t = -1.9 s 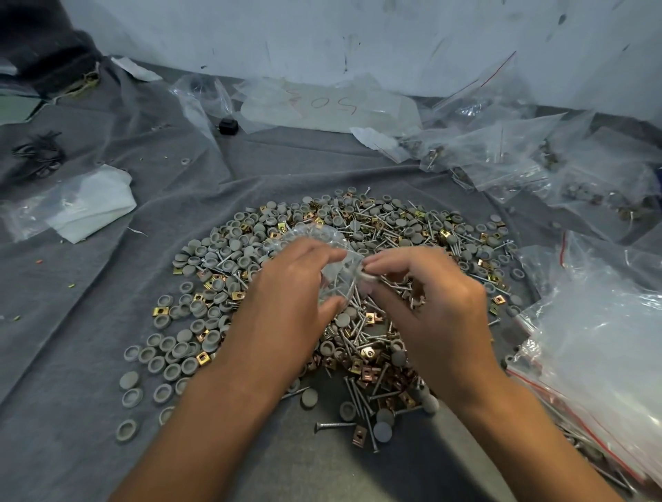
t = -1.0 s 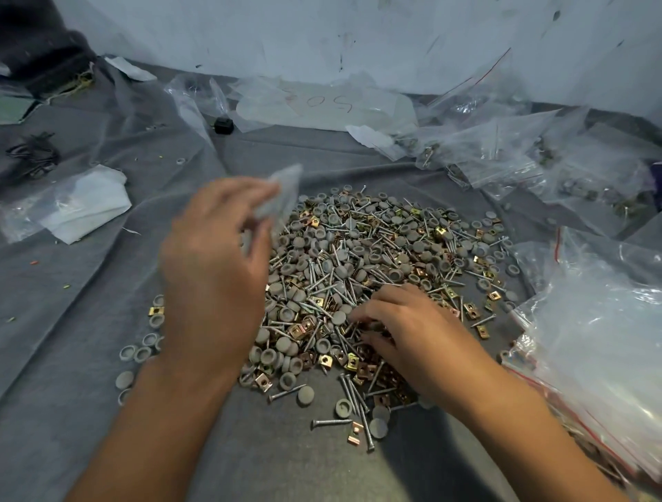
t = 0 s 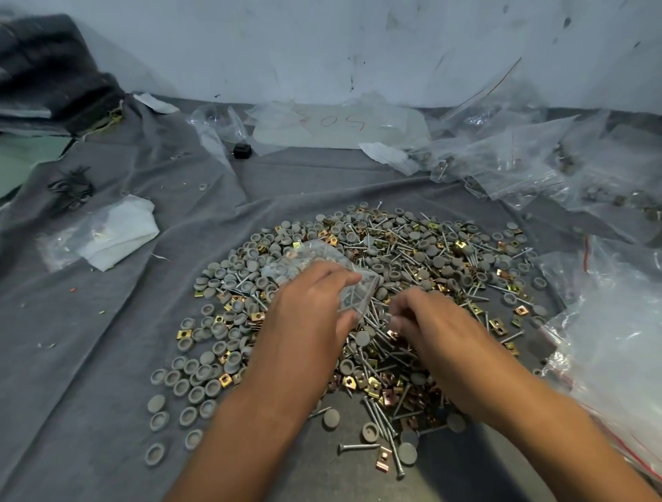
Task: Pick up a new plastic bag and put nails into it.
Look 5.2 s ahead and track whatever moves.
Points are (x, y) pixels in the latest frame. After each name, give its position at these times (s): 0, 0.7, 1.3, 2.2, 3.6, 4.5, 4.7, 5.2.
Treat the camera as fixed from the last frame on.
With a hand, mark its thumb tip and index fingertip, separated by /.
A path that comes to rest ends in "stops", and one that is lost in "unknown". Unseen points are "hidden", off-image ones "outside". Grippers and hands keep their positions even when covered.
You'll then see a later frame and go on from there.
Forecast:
clear zip bag with red seal line: (329, 271) (343, 273) (341, 272) (341, 270) (342, 269) (342, 269) (344, 271) (349, 265)
small bunch of steel nails: (391, 319) (393, 290) (386, 326) (383, 275) (385, 273) (373, 286) (378, 285) hidden
left hand: (362, 319)/(364, 272) (371, 324)/(366, 270) (369, 326)/(366, 272) (372, 323)/(370, 269) (373, 321)/(367, 267) (375, 313)/(367, 261) (374, 313)/(366, 259) (347, 285)/(341, 239)
right hand: (386, 327)/(390, 328) (391, 298)/(393, 289) (388, 331)/(386, 313) (386, 275)/(387, 270) (397, 282)/(390, 286) (377, 297)/(377, 288) (380, 297)/(382, 281) (367, 346)/(366, 329)

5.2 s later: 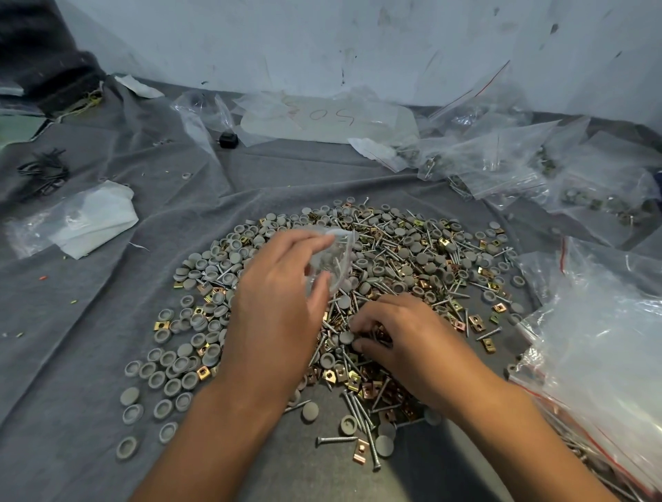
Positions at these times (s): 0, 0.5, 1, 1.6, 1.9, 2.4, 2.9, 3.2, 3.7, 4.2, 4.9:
clear zip bag with red seal line: (331, 259) (326, 248) (346, 276) (348, 274) (344, 271) (345, 270) (346, 271) (347, 272) (347, 271) (350, 274) (341, 259)
left hand: (328, 279)/(324, 233) (318, 271)/(320, 224) (355, 296)/(360, 251) (358, 298)/(359, 250) (350, 293)/(349, 245) (347, 293)/(347, 244) (347, 294)/(347, 244) (347, 294)/(349, 246) (348, 296)/(350, 246) (357, 303)/(360, 254) (374, 303)/(367, 281)
right hand: (348, 341)/(347, 324) (341, 321)/(333, 312) (377, 278)/(369, 260) (370, 278)/(374, 263) (366, 315)/(366, 310) (351, 341)/(355, 321) (359, 339)/(363, 324) (359, 345)/(364, 327) (360, 334)/(360, 324) (369, 288)/(371, 270) (373, 288)/(364, 280)

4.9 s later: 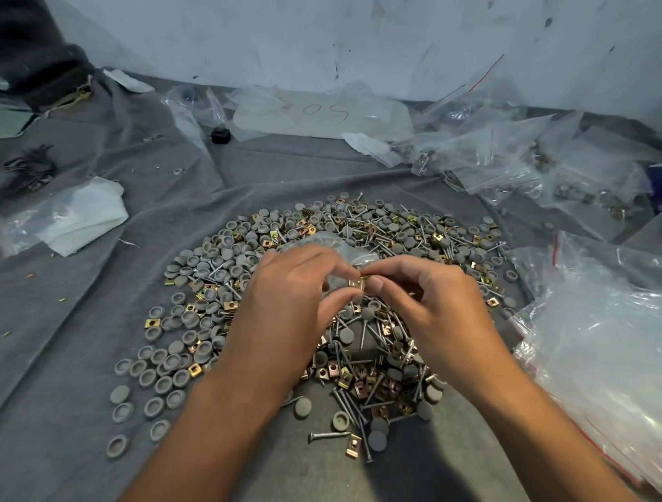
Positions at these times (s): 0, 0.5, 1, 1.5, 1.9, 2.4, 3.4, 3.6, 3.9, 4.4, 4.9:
clear zip bag with red seal line: (333, 254) (334, 259) (337, 260) (342, 268) (338, 263) (339, 262) (341, 265) (341, 265) (342, 266) (342, 266) (358, 239)
brass square clip nuts: (357, 283) (393, 282) (363, 285) (357, 268) hidden hidden hidden hidden hidden hidden hidden
brass square clip nuts: hidden hidden hidden hidden hidden hidden hidden (368, 287) (356, 276) (355, 270) hidden
left hand: (366, 298)/(359, 276) (364, 296)/(360, 286) (348, 295)/(346, 275) (352, 297)/(356, 246) (336, 289)/(341, 241) (337, 287)/(342, 240) (342, 288)/(348, 242) (343, 292)/(348, 243) (349, 298)/(352, 246) (350, 297)/(352, 244) (345, 265)/(356, 227)
right hand: (365, 283)/(356, 274) (398, 289)/(381, 286) (366, 283)/(361, 282) (362, 277)/(363, 250) (327, 396)/(332, 360) (337, 358)/(333, 339) (335, 375)/(335, 370) (369, 292)/(372, 287) (360, 278)/(369, 262) (360, 274)/(369, 253) (386, 242)/(382, 240)

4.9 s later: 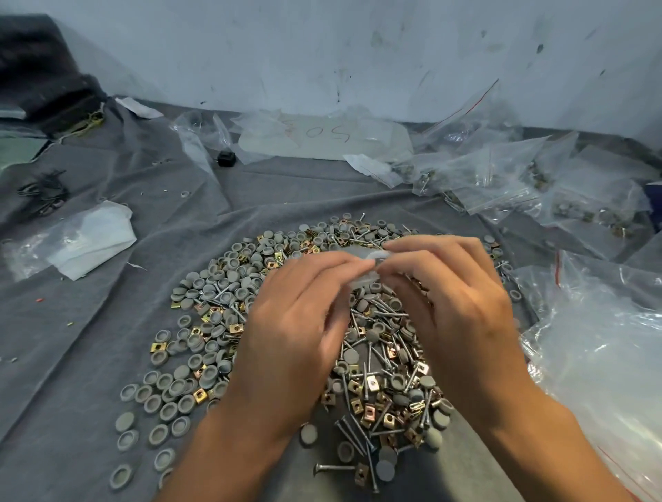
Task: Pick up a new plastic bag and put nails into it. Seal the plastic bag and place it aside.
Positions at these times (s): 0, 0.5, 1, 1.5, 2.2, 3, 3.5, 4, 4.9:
clear zip bag with red seal line: (362, 264) (357, 327) (354, 325) (351, 328) (355, 324) (365, 323) (358, 324) (399, 253) (492, 179)
left hand: (350, 289)/(360, 253) (352, 286)/(333, 253) (349, 275)/(329, 250) (349, 279)/(325, 254) (335, 263)/(307, 255) (369, 288)/(345, 258) (351, 275)/(355, 250) (322, 251)/(307, 220) (337, 262)/(340, 248)
right hand: (389, 267)/(386, 264) (403, 281)/(392, 281) (397, 270)/(387, 275) (382, 275)/(371, 276) (378, 272)/(393, 246) (394, 270)/(394, 250) (387, 281)/(384, 254) (408, 192)/(402, 183) (631, 312)/(628, 313)

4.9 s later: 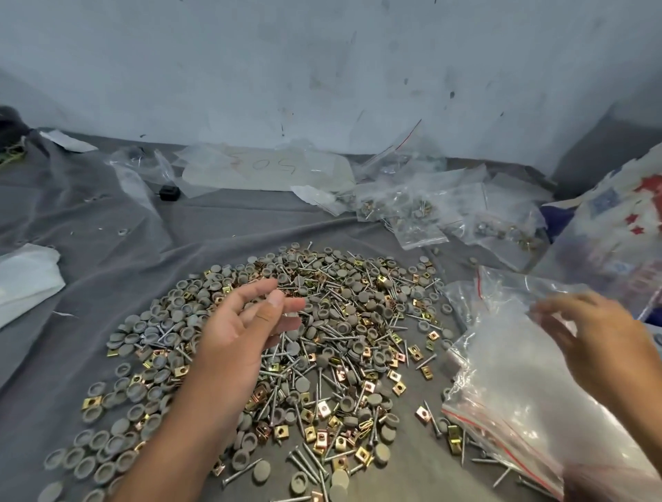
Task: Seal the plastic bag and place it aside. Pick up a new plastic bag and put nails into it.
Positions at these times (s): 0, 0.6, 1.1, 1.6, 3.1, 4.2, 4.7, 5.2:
clear zip bag with red seal line: (512, 352) (359, 287) (321, 289) (325, 285) (278, 305) (289, 313) (280, 299) (273, 306)
empty clear zip bag: hidden (362, 285) (449, 326) (495, 351) (495, 351) hidden hidden hidden
small bunch of steel nails: hidden hidden hidden hidden (338, 306) (323, 303) hidden hidden
left hand: (279, 298)/(283, 283) (321, 322)/(328, 319) (291, 311)/(299, 320) (326, 322)/(311, 337) (294, 338)/(290, 301) (314, 345)/(304, 297) (287, 330)/(271, 281) (289, 349)/(288, 299)
right hand: (532, 317)/(529, 318) (402, 225)/(400, 230) (469, 261)/(465, 261) (301, 309)/(309, 318) (332, 313)/(330, 316) (319, 308)/(318, 295) (332, 330)/(329, 314) (336, 329)/(337, 329)

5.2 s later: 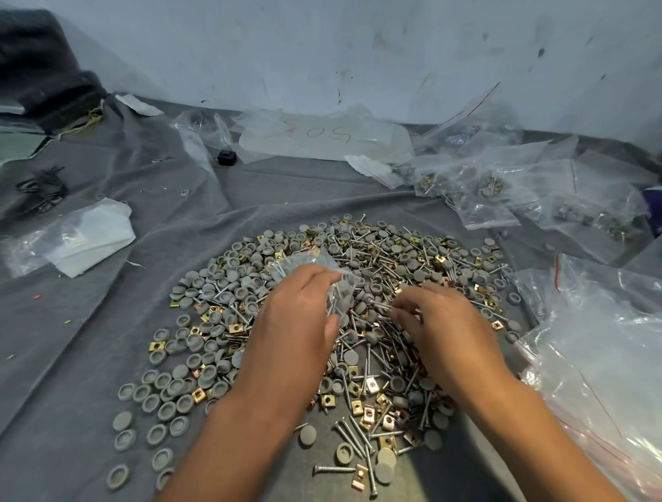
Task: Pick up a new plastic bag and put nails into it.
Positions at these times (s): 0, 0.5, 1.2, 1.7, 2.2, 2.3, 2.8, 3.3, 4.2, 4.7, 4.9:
clear zip bag with red seal line: (323, 275) (330, 280) (331, 277) (331, 280) (334, 282) stops
small bunch of steel nails: (383, 306) (355, 301) hidden hidden hidden hidden hidden hidden hidden hidden hidden
small bunch of steel nails: hidden hidden hidden (392, 309) (351, 296) (354, 301) (357, 296) hidden hidden hidden hidden
left hand: (340, 319)/(343, 268) (355, 320)/(355, 265) (345, 309)/(336, 256) (345, 315)/(339, 261) (356, 322)/(352, 264) (358, 319)/(354, 261) (358, 320)/(354, 260) (348, 311)/(343, 254) (361, 319)/(357, 266) (361, 316)/(353, 261) (357, 314)/(348, 260)
right hand: (389, 305)/(390, 305) (359, 307)/(360, 294) (383, 304)/(385, 292) (385, 309)/(390, 307) (360, 306)/(354, 291) (361, 307)/(356, 289) (366, 301)/(361, 286) (381, 307)/(378, 293) (360, 309)/(358, 284) (365, 298)/(365, 286) (380, 300)/(381, 271)

